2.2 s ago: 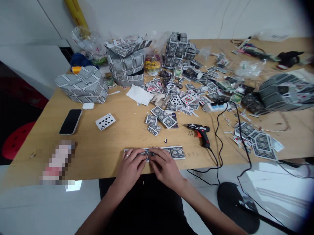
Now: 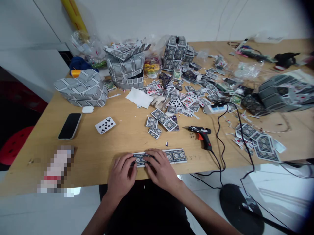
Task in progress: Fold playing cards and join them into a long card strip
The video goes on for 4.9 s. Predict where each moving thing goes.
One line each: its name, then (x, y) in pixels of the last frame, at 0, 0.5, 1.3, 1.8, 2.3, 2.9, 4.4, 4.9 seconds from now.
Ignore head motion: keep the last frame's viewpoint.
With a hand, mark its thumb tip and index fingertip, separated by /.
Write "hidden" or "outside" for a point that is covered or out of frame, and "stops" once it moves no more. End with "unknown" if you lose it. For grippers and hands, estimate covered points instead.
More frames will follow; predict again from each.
long strip of joined playing cards: (157, 158) (162, 153) (164, 148) stops
small folded black-backed card: (152, 123) (152, 123) (152, 123) (152, 123) (152, 123) (149, 123) (143, 162) (144, 162)
left hand: (134, 163)/(137, 159) (131, 163)/(134, 161) (131, 162)/(134, 161) (131, 162)/(134, 160) (131, 162)/(134, 160) (131, 162)/(134, 161) (139, 160)/(142, 161) (141, 161)/(141, 164)
right hand: (147, 164)/(143, 160) (157, 161)/(148, 154) (161, 156)/(151, 148) (159, 155)/(151, 148) (159, 149)/(152, 143) (149, 135)/(146, 128) (148, 171)/(148, 163) (152, 164)/(152, 161)

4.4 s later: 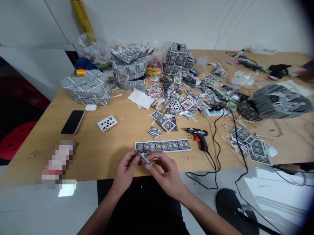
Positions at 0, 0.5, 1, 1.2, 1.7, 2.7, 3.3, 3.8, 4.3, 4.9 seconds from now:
small folded black-backed card: (143, 157) (144, 157) (149, 155) (164, 139) (188, 107) hidden hidden hidden hidden hidden
red king playing card with black back: hidden hidden hidden hidden hidden hidden (170, 116) (128, 158) (133, 153) (139, 154)
ten of spades playing card: (175, 106) (175, 106) (175, 106) (175, 106) (175, 106) (175, 106) (175, 106) (175, 106) (166, 123) (146, 161)
left hand: (139, 156)/(141, 158) (140, 157)/(140, 161) (138, 160)/(140, 158) (133, 160)/(136, 160) (137, 162)/(139, 161) (138, 162)/(140, 161) (134, 156)/(135, 150) (135, 157)/(133, 156) (132, 156)/(131, 156) (136, 154)/(131, 148)
right hand: (147, 166)/(147, 159) (151, 160)/(151, 158) (155, 154)/(155, 155) (170, 140)/(170, 140) (189, 107)/(190, 103) unknown

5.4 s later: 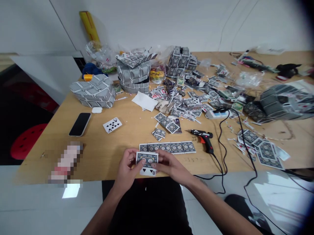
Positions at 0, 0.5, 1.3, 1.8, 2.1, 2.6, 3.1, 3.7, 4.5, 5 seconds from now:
red king playing card with black back: (147, 159) (148, 161) (150, 157) (150, 161) (147, 161) (148, 164) (149, 164) (149, 167) (154, 162) (152, 165)
ten of spades playing card: (148, 169) (149, 170) (147, 163) (148, 162) (147, 161) (147, 163) (149, 164) (149, 166) (154, 162) (153, 163)
left hand: (145, 159)/(138, 153) (146, 162)/(142, 154) (139, 161)/(145, 158) (145, 161)/(142, 167) (142, 162)/(139, 168) (143, 165)/(142, 162) (146, 164)/(143, 165) (148, 169)/(147, 168) (149, 158)/(148, 163) (149, 156)/(148, 162)
right hand: (151, 168)/(152, 160) (152, 161)/(150, 152) (156, 154)/(156, 153) (152, 163)/(158, 162) (153, 162)/(155, 162) (150, 167)/(153, 163) (151, 167)/(155, 164) (150, 168)/(151, 169) (149, 174)/(154, 155) (156, 161)/(154, 162)

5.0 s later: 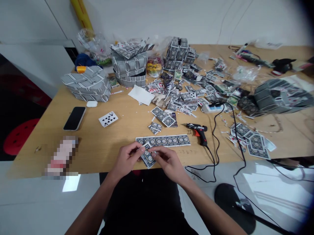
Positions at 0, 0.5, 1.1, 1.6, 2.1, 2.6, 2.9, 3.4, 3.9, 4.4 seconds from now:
left hand: (145, 148)/(144, 154) (144, 148)/(143, 154) (140, 145)/(143, 149) (143, 156)/(143, 161) (144, 161)/(145, 163) (145, 156)/(145, 161) (147, 155)/(145, 160) (148, 156)/(144, 162) (145, 152)/(142, 159) (144, 151)/(141, 158)
right hand: (151, 153)/(149, 154) (149, 156)/(150, 150) (151, 151)/(155, 153) (154, 152)/(157, 152) (150, 158)/(155, 153) (149, 158)/(155, 156) (149, 155)/(155, 154) (147, 154)/(152, 152) (148, 159)/(150, 151) (149, 159)/(151, 144)

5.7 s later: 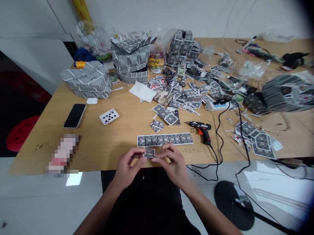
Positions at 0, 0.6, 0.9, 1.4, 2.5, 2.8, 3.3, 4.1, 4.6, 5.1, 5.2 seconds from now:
red king playing card with black back: (149, 153) (147, 167) (147, 166) (143, 162) (139, 156) (141, 157) (138, 154) (135, 159) stops
ten of spades playing card: (149, 153) (147, 162) (147, 161) (144, 158) (140, 156) (141, 157) (137, 154) (133, 157) stops
left hand: (144, 156)/(145, 152) (143, 157)/(142, 162) (142, 156)/(142, 160) (141, 157)/(142, 154) (136, 156)/(139, 154) (138, 158)/(140, 156) (132, 163)/(139, 161) (131, 169)/(136, 166) (133, 170)/(138, 164) stops
right hand: (153, 159)/(155, 157) (148, 158)/(151, 159) (147, 157)/(150, 156) (148, 156)/(149, 154) (145, 158)/(146, 158) (146, 160)/(146, 159) (147, 157)/(137, 156) (138, 162)/(131, 157) (139, 154)/(134, 152) (142, 158)/(136, 155) (143, 160)/(137, 156)

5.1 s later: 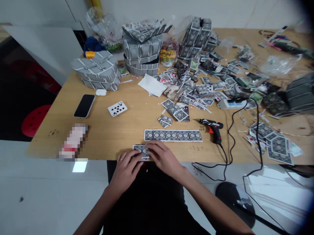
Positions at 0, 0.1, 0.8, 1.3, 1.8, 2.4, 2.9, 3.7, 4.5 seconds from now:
red king playing card with black back: (142, 153) (142, 154) (143, 153) (143, 154) (142, 153) (140, 153) (141, 153) (171, 141) (158, 147)
ten of spades playing card: (140, 151) (141, 152) (142, 151) (141, 152) (141, 153) (139, 153) (140, 153) (143, 96) (141, 96)
left hand: (140, 161)/(143, 155) (140, 161)/(143, 155) (139, 160)/(144, 157) (139, 161)/(139, 157) (137, 160)/(140, 154) (139, 161)/(139, 150) (134, 159)/(138, 154) (147, 105)/(147, 98) (117, 119)/(118, 116)
right hand: (149, 152)/(143, 148) (150, 153)/(144, 149) (148, 150)/(142, 149) (149, 153)/(140, 151) (149, 154)/(139, 152) (148, 156)/(139, 152) (140, 163)/(138, 151) (176, 142)/(170, 144) (163, 147)/(161, 154)

